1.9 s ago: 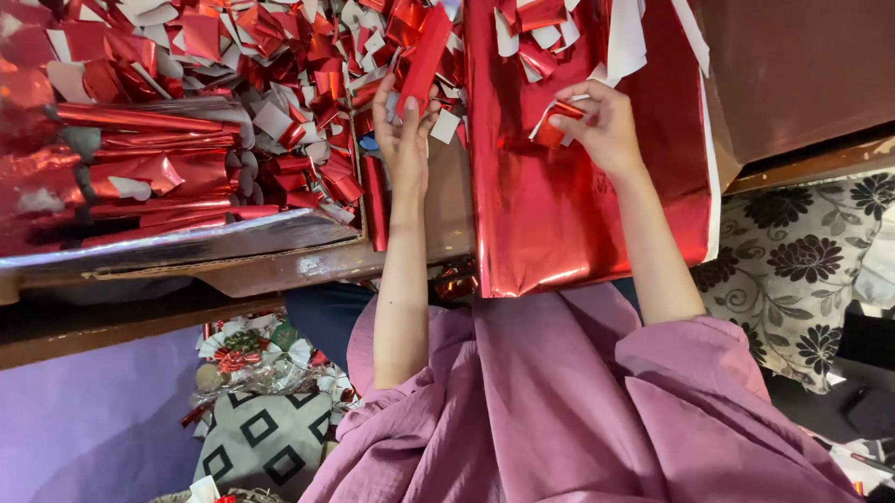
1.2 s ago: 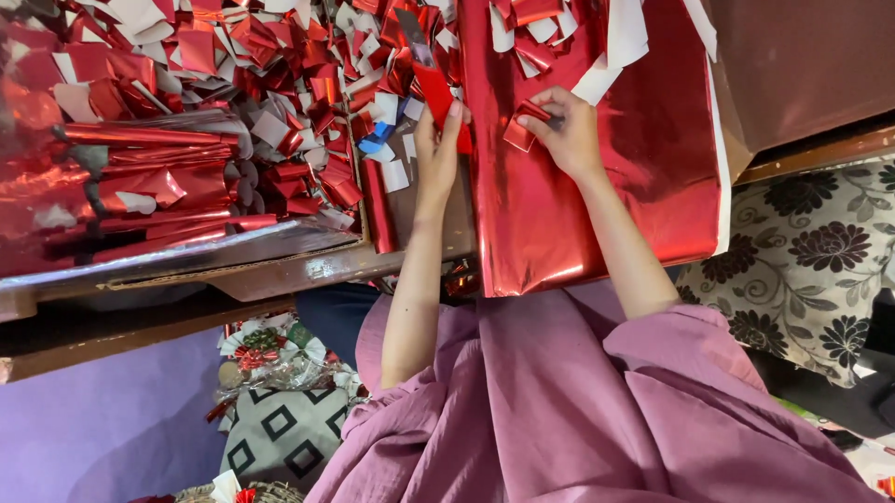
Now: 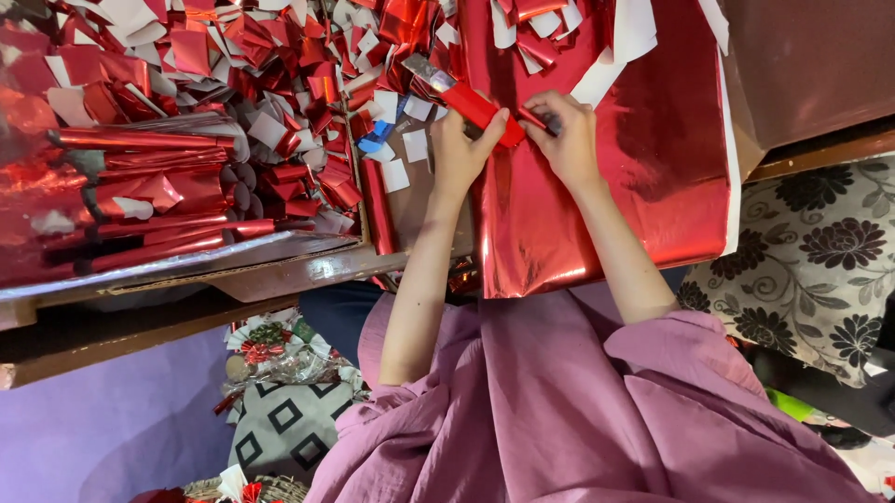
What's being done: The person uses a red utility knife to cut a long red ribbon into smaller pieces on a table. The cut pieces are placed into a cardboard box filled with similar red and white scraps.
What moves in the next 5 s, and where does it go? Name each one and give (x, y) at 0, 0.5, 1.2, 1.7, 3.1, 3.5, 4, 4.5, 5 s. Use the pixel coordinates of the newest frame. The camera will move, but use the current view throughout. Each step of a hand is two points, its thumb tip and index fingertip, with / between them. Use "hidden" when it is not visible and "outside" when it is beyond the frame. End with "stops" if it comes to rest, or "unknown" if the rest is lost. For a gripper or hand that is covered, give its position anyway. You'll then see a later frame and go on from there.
red utility knife: (467, 102) (469, 100) (507, 86) (475, 79) (481, 137) (478, 143) (483, 141) (477, 139) (436, 121)
left hand: (505, 114)/(490, 106) (508, 112)/(490, 118) (536, 95)/(508, 106) (510, 78)/(502, 79) (512, 128)/(511, 118) (513, 136)/(508, 127) (516, 134)/(509, 123) (505, 127)/(501, 118) (468, 118)/(464, 97)
right hand: (517, 122)/(527, 109) (523, 119)/(534, 115) (532, 125)/(534, 124) (536, 126)/(534, 125) (546, 131)/(533, 131) (543, 132)/(533, 117) (546, 131)/(534, 115) (549, 132)/(535, 125) (525, 129)/(527, 117)

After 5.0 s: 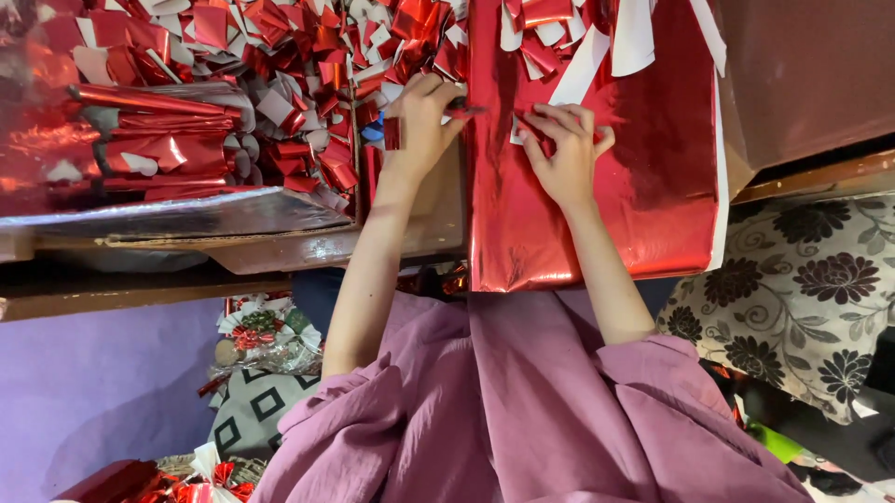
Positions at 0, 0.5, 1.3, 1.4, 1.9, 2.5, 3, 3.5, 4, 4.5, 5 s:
red utility knife: (436, 116) (456, 108) (463, 109) (455, 100) (455, 95) (447, 97) (449, 95) (443, 95) (451, 96) stops
left hand: (467, 117)/(464, 96) (423, 108)/(411, 91) (446, 113)/(424, 83) (442, 99)/(424, 78) (421, 84)/(422, 72) (401, 86)/(404, 77) (411, 84)/(410, 71) (427, 84)/(401, 71) (432, 87)/(416, 71) stops
right hand: (520, 130)/(523, 120) (546, 119)/(536, 112) (552, 120)/(534, 111) (551, 125)/(531, 119) (532, 133)/(529, 120) (536, 135)/(529, 128) (547, 138)/(518, 123) (551, 136)/(524, 122) (545, 135)/(528, 127) (545, 135)/(529, 128) (554, 138)/(526, 117)

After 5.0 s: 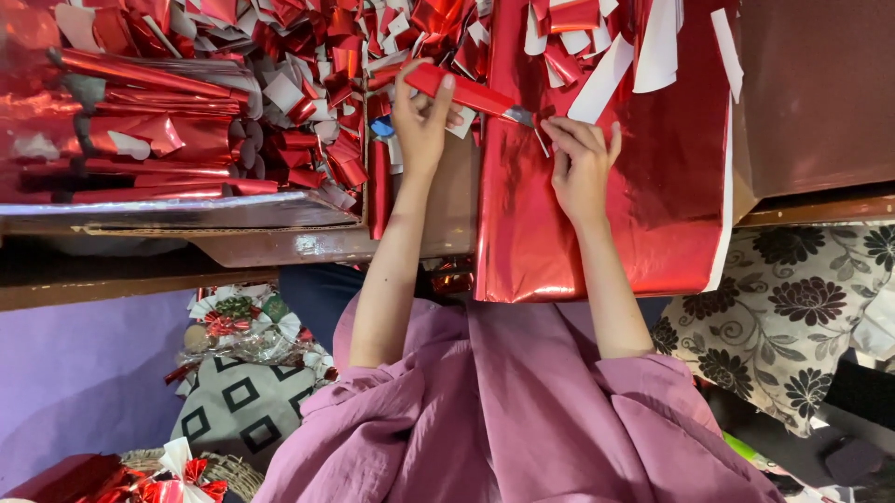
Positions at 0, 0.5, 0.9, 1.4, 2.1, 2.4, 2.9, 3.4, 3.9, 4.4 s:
left hand: (449, 84)/(431, 63) (422, 78)/(415, 66) (443, 82)/(429, 66) (438, 80)/(425, 64) (437, 79)/(424, 66) (432, 80)/(421, 71) (444, 82)/(428, 69) (452, 85)/(436, 70) (436, 82)/(407, 68) (429, 82)/(409, 68)
right hand: (567, 148)/(541, 125) (568, 151)/(537, 123) (573, 152)/(531, 123) (571, 148)/(534, 122) (568, 148)/(532, 123) (567, 147)/(532, 122) (567, 150)/(530, 118) (567, 139)/(532, 119) (542, 135)/(530, 119) (544, 139)/(532, 124)

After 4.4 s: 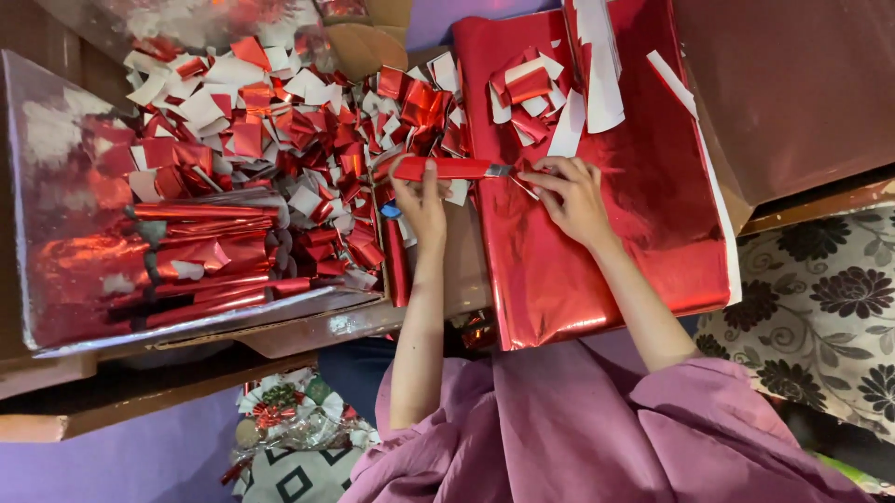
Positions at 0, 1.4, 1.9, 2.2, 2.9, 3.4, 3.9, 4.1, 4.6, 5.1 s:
folded red foil ribbon: (529, 180) (530, 179) (529, 179) (531, 179) (531, 179) (531, 179) (527, 175) (524, 172) (523, 155) (528, 123)
right hand: (538, 189)/(524, 180) (538, 189)/(524, 180) (539, 187)/(525, 180) (541, 187)/(526, 180) (542, 187)/(527, 181) (542, 188)/(527, 183) (542, 193)/(522, 155) (529, 181)/(520, 160) (525, 150)/(527, 130) (542, 127)/(561, 91)

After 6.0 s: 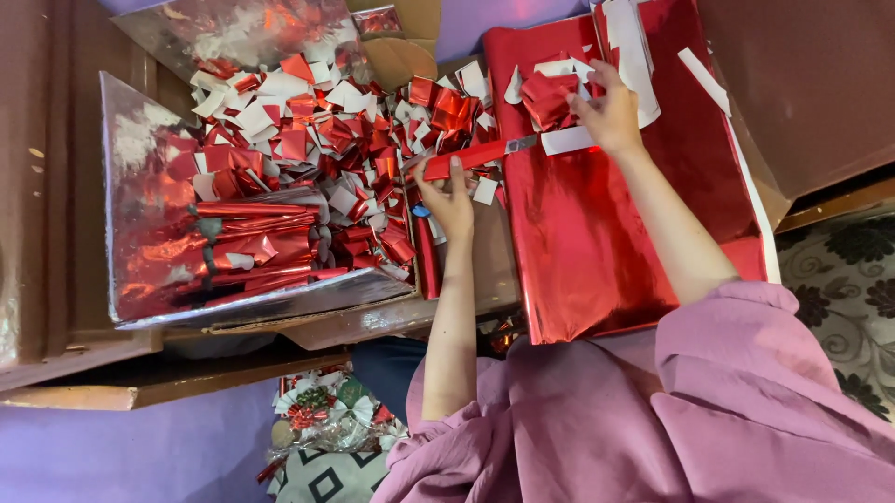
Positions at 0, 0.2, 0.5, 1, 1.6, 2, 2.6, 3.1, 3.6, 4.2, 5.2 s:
red utility knife: (477, 155) (479, 154) (480, 161) (476, 165) (486, 172) (486, 172) (492, 177) (499, 172) (516, 171) (500, 174) (483, 175)
white-backed red foil ribbon strip: (568, 140) (570, 140) (593, 162) (575, 166) (576, 178) (576, 170) (572, 169) (575, 169) (574, 169) (574, 173) (569, 175)
left hand: (455, 157)/(434, 157) (456, 158)/(435, 157) (454, 162)/(437, 159) (443, 165)/(432, 164) (454, 163)/(444, 161) (455, 164)/(444, 159) (462, 164)/(455, 160) (465, 162)/(459, 158) (486, 163)/(479, 155) (465, 164)/(457, 162) (444, 169)/(441, 167)
right hand: (571, 97)/(592, 64) (576, 153)/(575, 129) (571, 193)/(582, 175) (564, 188)/(567, 187) (583, 176)/(584, 170) (595, 173)/(599, 169) (587, 164)/(596, 158) (587, 161)/(598, 155) (588, 158)/(599, 152) (595, 159)/(581, 164) (571, 181)/(567, 177)

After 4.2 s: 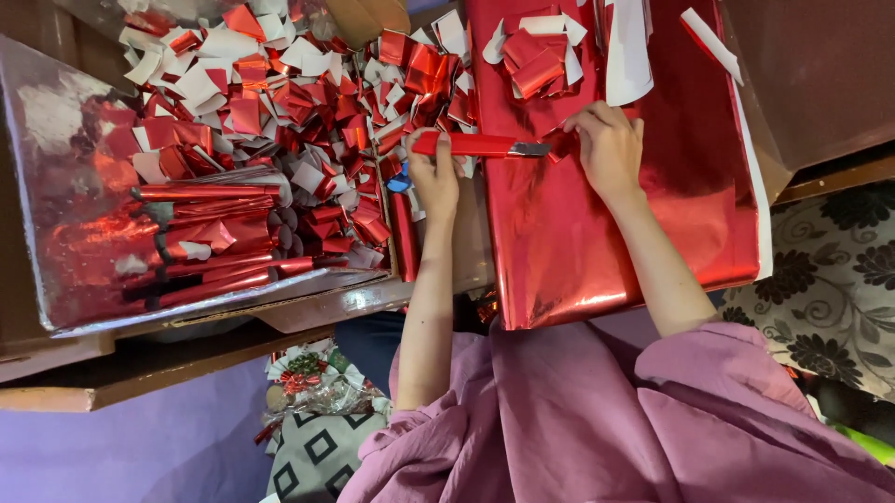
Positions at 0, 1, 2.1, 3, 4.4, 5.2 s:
red utility knife: (480, 145) (461, 147) stops
left hand: (441, 135)/(433, 132) (418, 141)/(415, 139) (424, 146)/(423, 144) (426, 145)/(425, 144) (432, 141)/(433, 136) (428, 139)/(429, 134)
right hand: (583, 127)/(568, 133) (556, 153)/(552, 148) (549, 159)/(550, 162) (535, 198)/(544, 149) (555, 161)/(552, 143) (555, 160)/(557, 154)

